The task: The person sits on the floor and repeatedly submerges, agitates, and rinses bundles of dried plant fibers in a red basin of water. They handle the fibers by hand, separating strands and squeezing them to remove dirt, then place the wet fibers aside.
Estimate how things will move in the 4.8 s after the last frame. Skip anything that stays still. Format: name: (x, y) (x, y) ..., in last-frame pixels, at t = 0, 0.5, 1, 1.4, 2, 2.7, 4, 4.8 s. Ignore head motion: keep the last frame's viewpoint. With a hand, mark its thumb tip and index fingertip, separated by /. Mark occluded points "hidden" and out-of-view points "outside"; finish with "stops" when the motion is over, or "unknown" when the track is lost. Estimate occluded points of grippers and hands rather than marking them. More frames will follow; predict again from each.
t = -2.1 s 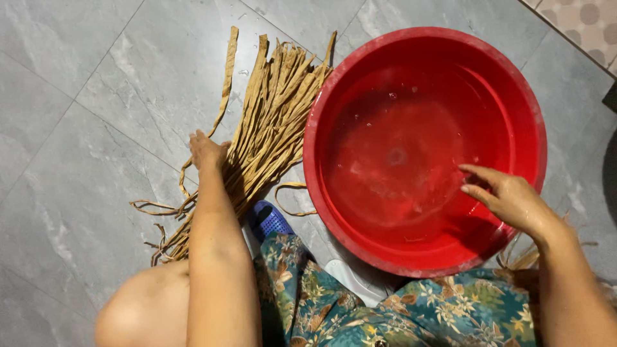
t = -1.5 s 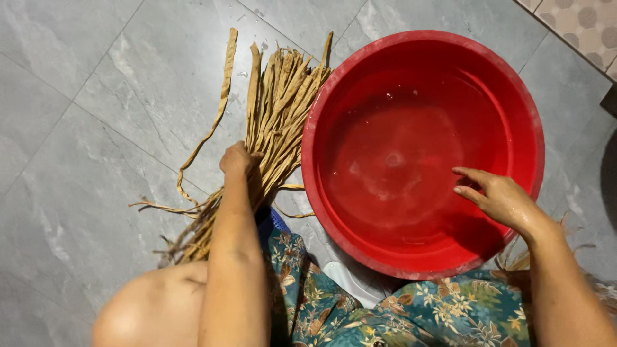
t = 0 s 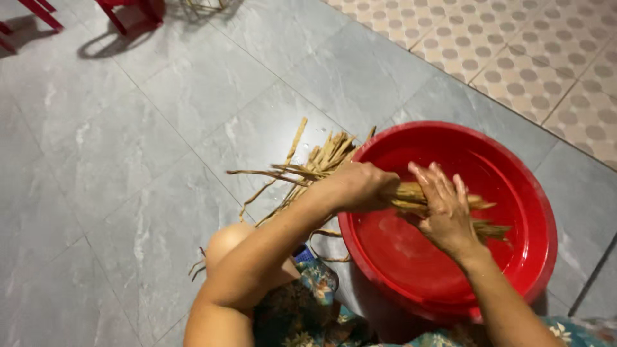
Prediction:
bundle of dried plant fibers: (397, 194) (480, 146) (444, 212) (434, 218) (433, 194) (426, 200) (432, 210) (430, 204)
left hand: (381, 200)/(385, 184) (396, 149)/(408, 109) (401, 223)/(396, 210) (422, 245)/(414, 247) (435, 223)/(446, 231) (419, 215)/(428, 225) (423, 214)/(430, 229) (429, 216)/(444, 225)
right hand: (408, 211)/(417, 171) (464, 192)/(463, 190) (471, 220)/(482, 225) (423, 237)/(430, 241) (446, 211)/(460, 207) (424, 219)/(421, 216) (418, 221)/(416, 220) (437, 214)/(441, 204)

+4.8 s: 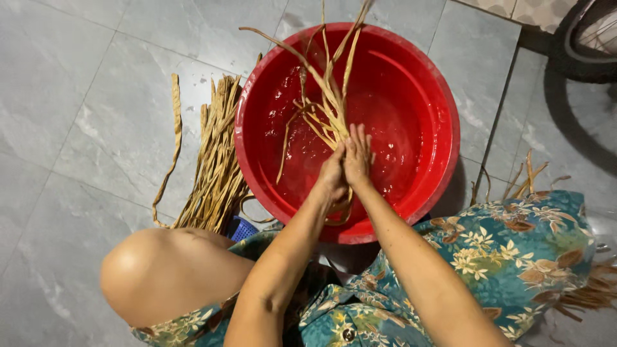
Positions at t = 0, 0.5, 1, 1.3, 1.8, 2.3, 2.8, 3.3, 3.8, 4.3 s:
bundle of dried plant fibers: (335, 125) (330, 129) (367, 157) (345, 136) (336, 134) (339, 137) (333, 187) (312, 183) (307, 192) (307, 195)
left hand: (338, 139)/(356, 141) (334, 139)/(347, 149) (378, 192)/(367, 194) (326, 138)/(346, 145) (328, 134)/(353, 142) (350, 147)/(354, 158) (351, 154)/(359, 163) (340, 138)/(356, 139) (339, 145)/(355, 145) (341, 146)/(361, 147)
right hand: (344, 135)/(347, 120) (343, 134)/(343, 131) (356, 162)/(358, 159) (334, 143)/(335, 139) (343, 139)/(340, 136) (348, 125)/(349, 125) (350, 143)/(350, 135) (346, 132)/(351, 116) (346, 131)/(353, 108) (353, 135)/(358, 114)

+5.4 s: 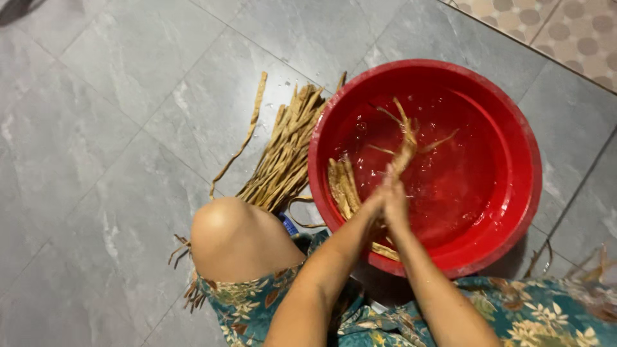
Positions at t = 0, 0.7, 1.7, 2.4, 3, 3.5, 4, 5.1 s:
bundle of dried plant fibers: (371, 188) (384, 196) (423, 160) (410, 172) (409, 182) (402, 181) (398, 179) (400, 163)
left hand: (390, 161)/(399, 172) (419, 172)/(431, 180) (416, 187)/(428, 187) (382, 175)/(378, 179) (393, 204)/(392, 212) (396, 198)/(393, 208) (401, 227)/(397, 221) (394, 191)/(394, 199)
right hand: (389, 175)/(386, 170) (426, 164)/(423, 151) (428, 169)/(433, 162) (441, 179)/(428, 183) (423, 199)/(418, 197) (422, 201)/(419, 199) (433, 180)/(435, 172) (443, 173)/(433, 177)

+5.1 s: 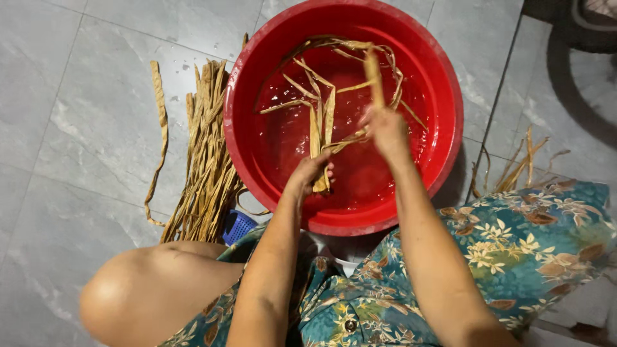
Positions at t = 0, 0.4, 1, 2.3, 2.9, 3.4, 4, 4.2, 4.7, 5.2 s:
bundle of dried plant fibers: (326, 116) (317, 113) (293, 119) (305, 106) (346, 144) (294, 71) (348, 134) (330, 102) (286, 76) (274, 89)
left hand: (329, 145)/(333, 152) (322, 161)/(320, 162) (280, 159)/(272, 168) (321, 161)/(322, 155) (328, 192)/(312, 188) (265, 125)/(270, 139) (331, 183)/(323, 197) (290, 151)/(295, 166) (283, 112)/(297, 113) (279, 137)/(288, 126)
right hand: (367, 113)/(360, 120) (339, 140)/(333, 145) (391, 69)/(381, 74) (327, 131)/(339, 126) (366, 95)/(363, 95) (342, 93)/(334, 95) (370, 94)/(361, 98) (404, 71)/(382, 80) (295, 135)/(289, 121) (345, 99)/(338, 95)

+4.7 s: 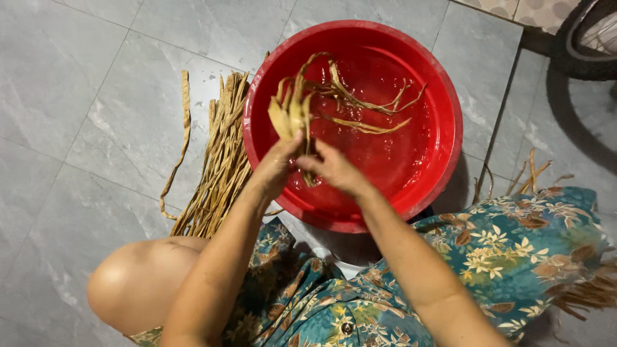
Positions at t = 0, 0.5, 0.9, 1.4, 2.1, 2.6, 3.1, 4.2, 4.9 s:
bundle of dried plant fibers: (304, 101) (294, 112) (301, 137) (281, 130) (306, 110) (312, 116) (313, 127) (307, 139) (310, 150)
left hand: (300, 133)/(312, 135) (295, 155)/(304, 146) (301, 190)/(312, 177) (256, 152)/(264, 141) (322, 123)/(327, 112) (322, 128)/(327, 136) (310, 153)/(317, 160) (276, 103)/(283, 103) (336, 152)/(339, 158)
right hand: (309, 155)/(304, 142) (357, 125)/(350, 122) (336, 105)/(345, 85) (415, 116)/(411, 116) (463, 84)/(448, 75) (385, 95)/(392, 77) (304, 171)/(303, 156) (336, 182)/(341, 167) (351, 188)/(354, 179)

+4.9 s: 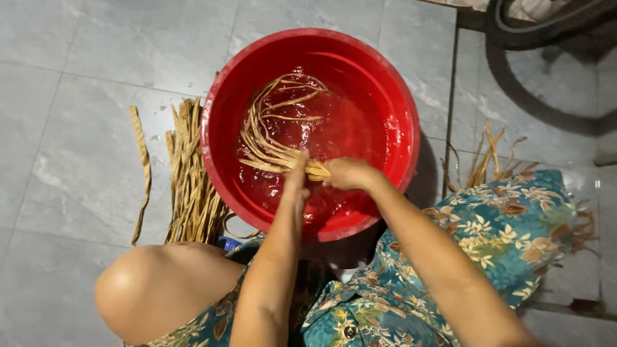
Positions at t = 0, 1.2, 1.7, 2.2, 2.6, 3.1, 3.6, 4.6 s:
bundle of dried plant fibers: (280, 156) outside (539, 238) hidden hidden hidden hidden hidden
bundle of dried plant fibers: hidden hidden hidden hidden hidden (189, 199) (145, 185) (139, 188)
left hand: (306, 152)/(310, 158) (264, 129)/(268, 126) (192, 113)/(198, 110) (140, 178)/(129, 178) (212, 203)/(174, 194) (198, 206)/(188, 202) (158, 196)/(146, 192) (143, 220)/(138, 186)
right hand: (327, 185)/(328, 175) outside (485, 264)/(490, 262) unknown

